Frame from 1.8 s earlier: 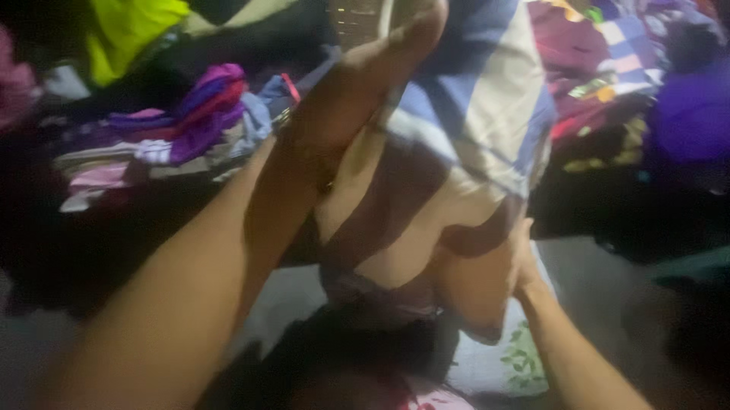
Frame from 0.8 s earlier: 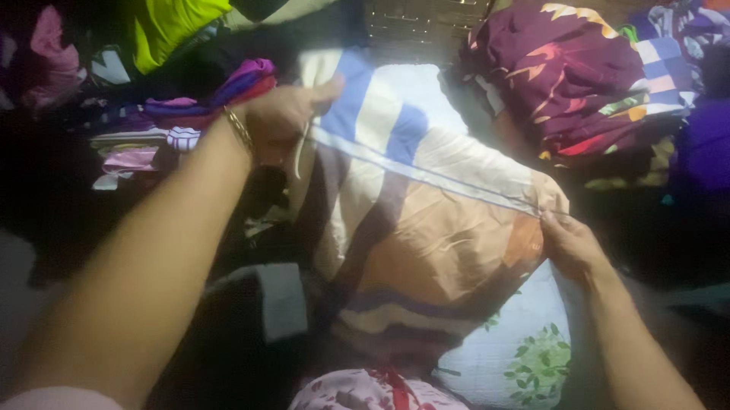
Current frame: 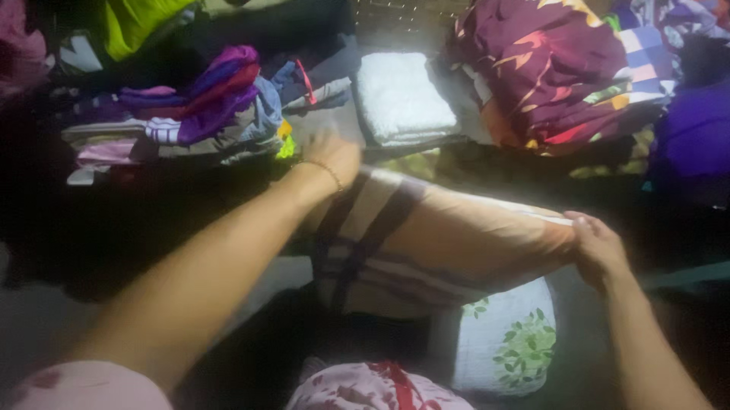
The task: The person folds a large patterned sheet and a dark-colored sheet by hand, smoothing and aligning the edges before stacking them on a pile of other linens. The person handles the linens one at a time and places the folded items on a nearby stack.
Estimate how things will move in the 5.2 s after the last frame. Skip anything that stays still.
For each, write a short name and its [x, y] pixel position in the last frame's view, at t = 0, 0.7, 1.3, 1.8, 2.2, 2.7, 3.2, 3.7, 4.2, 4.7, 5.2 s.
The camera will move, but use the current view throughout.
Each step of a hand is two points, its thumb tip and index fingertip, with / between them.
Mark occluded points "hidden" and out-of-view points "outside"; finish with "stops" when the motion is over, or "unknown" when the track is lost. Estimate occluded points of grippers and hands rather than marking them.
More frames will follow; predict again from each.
beige, blue and orange patterned sheet: [428, 241] [485, 250] [515, 235] [546, 242] [564, 247] [514, 251] [492, 246] [405, 269] [403, 213] [448, 257] [503, 251]
left hand: [347, 163]/[345, 157] [518, 180]/[505, 164] [409, 222]/[426, 195] [445, 281]/[424, 232] [439, 237]/[447, 225] [464, 228]/[482, 220] [444, 260]/[462, 254] [456, 214]/[457, 226] [470, 151]/[480, 159] [512, 231]/[506, 196] [454, 241]/[464, 220]
right hand: [578, 221]/[567, 218] [555, 206]/[568, 162] [633, 179]/[626, 177] [671, 168]/[655, 183] [698, 182]/[688, 170] [684, 151]/[691, 148] [640, 132]/[660, 117] [538, 222]/[525, 214] [453, 242]/[518, 149] [484, 196]/[516, 163] [536, 208]/[545, 193]

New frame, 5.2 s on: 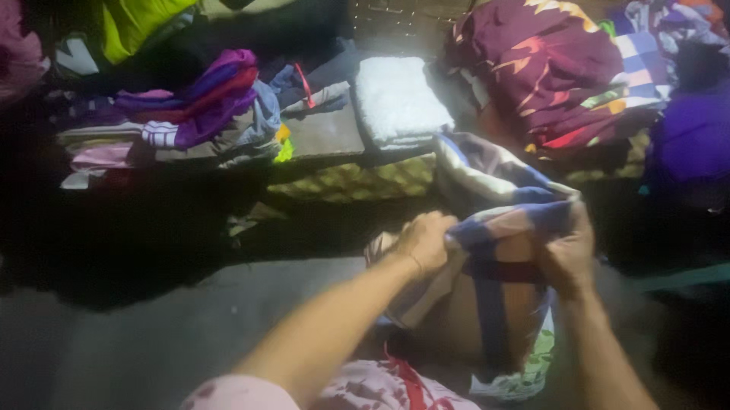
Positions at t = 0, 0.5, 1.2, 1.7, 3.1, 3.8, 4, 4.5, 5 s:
beige, blue and orange patterned sheet: [496, 256] [470, 271] [451, 254] [444, 222] [513, 209] [499, 221] [470, 297] [411, 326] [435, 315]
left hand: [447, 247]/[457, 225] [491, 227]/[527, 217] [498, 203]/[498, 186] [441, 148]/[437, 157] [413, 197]/[381, 83] [428, 235]/[419, 159] [422, 242]/[415, 173] [391, 245]/[395, 202] [438, 277]/[438, 265]
right hand: [527, 214]/[536, 199] [549, 246]/[530, 230] [545, 226]/[599, 169] [498, 242]/[493, 208] [570, 213]/[572, 193] [588, 215]/[589, 201] [569, 208]/[593, 177] [430, 244]/[447, 194] [491, 250]/[515, 198]

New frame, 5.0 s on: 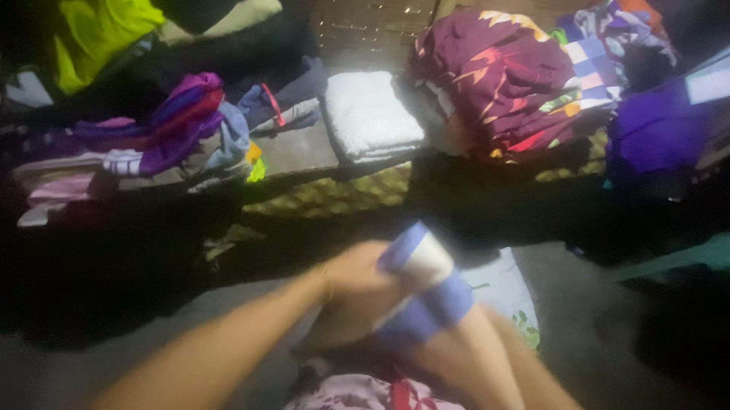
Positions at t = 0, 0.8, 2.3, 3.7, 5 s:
beige, blue and orange patterned sheet: [416, 319] [394, 286] [418, 262] [497, 138] [494, 101]
left hand: [415, 281]/[416, 270] [428, 277]/[418, 250] [434, 254]/[436, 182] [428, 95]/[379, 83] [455, 85]/[435, 95]
right hand: [464, 251]/[483, 199] [461, 263]/[463, 244] [453, 232]/[444, 242] [603, 186]/[561, 175] [531, 120]/[553, 118]

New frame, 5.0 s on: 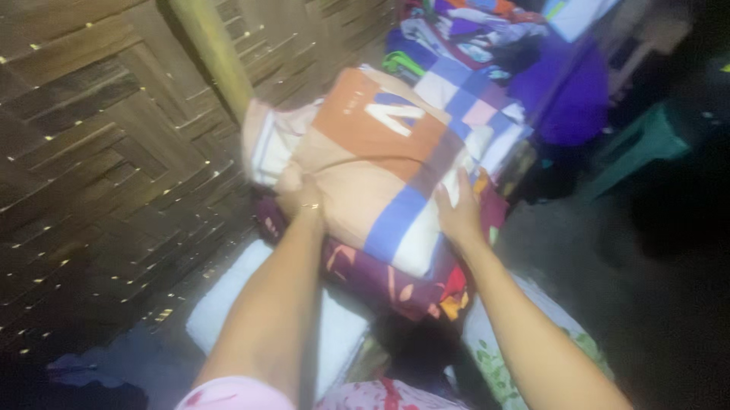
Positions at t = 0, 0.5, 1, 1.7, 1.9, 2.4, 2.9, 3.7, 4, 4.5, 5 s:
beige, blue and orange patterned sheet: [376, 165] [394, 176] outside stops
dark teal and lilac striped sheet: hidden hidden hidden hidden hidden outside outside outside [515, 405] outside outside
left hand: [311, 171]/[293, 190] [337, 148]/[299, 133] [431, 223]/[409, 171] [472, 372]/[464, 321] outside/[473, 385] outside outside/[481, 403] outside/[477, 402] outside/[496, 409] outside outside
right hand: [441, 185]/[466, 165] [459, 203]/[489, 184] [421, 270]/[438, 237] outside/[472, 391] outside outside outside outside outside outside outside

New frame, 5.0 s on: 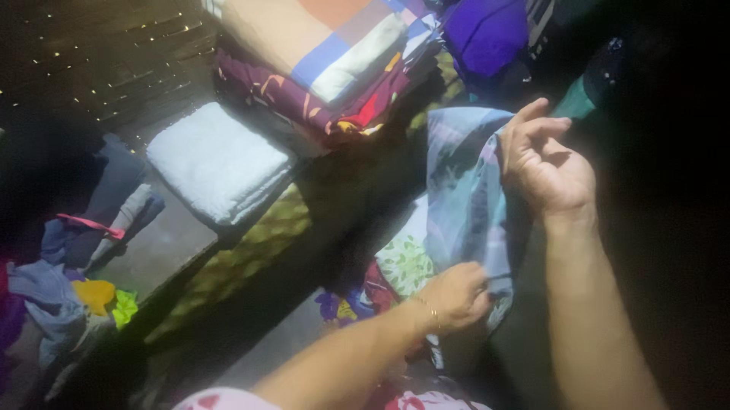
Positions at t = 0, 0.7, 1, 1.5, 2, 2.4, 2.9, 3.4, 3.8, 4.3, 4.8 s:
dark teal and lilac striped sheet: [473, 211] [422, 277] [417, 278] [386, 277] [403, 257] [315, 236] [249, 330] [238, 261] [278, 306] [313, 256] [367, 247]
left hand: [494, 300]/[490, 286] [435, 156]/[434, 187] [344, 233]/[343, 241] [259, 301]/[235, 267] [328, 198]/[333, 188] [113, 132]/[123, 132] [322, 249]/[317, 226] [164, 228]/[165, 231] [240, 273]/[178, 213] [244, 213]/[240, 205] [280, 277]/[286, 252]
right hand: [545, 112]/[543, 103] [448, 243]/[442, 220] [491, 202]/[484, 205] [525, 142]/[512, 147] [447, 195]/[453, 176] [480, 228]/[471, 212] [305, 246]/[299, 228] [344, 312]/[333, 300] [324, 248]/[329, 251] [383, 216]/[369, 191] [451, 174]/[440, 160]

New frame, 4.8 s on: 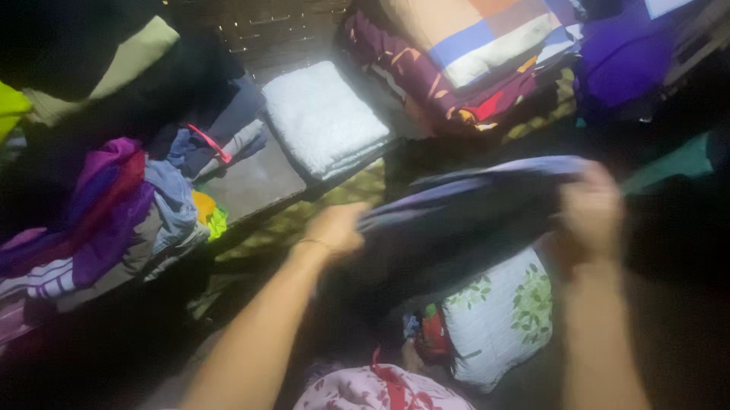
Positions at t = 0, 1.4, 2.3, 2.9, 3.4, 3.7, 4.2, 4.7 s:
dark teal and lilac striped sheet: [451, 233] [326, 245] [373, 249] [353, 252] [386, 267] [388, 261] [394, 286] [376, 279]
left hand: [354, 235]/[364, 215] [220, 137]/[215, 143] [376, 172]/[391, 145] [416, 249]/[409, 208] [419, 264]/[407, 240] [377, 244]/[383, 245] [394, 255]/[384, 247] [402, 232]/[406, 254]
right hand: [563, 188]/[557, 170] [439, 240]/[435, 241] [443, 282]/[433, 252] [428, 235]/[428, 220] [471, 237]/[459, 247] [463, 229]/[454, 216] [481, 229]/[462, 226] [454, 268]/[445, 265]

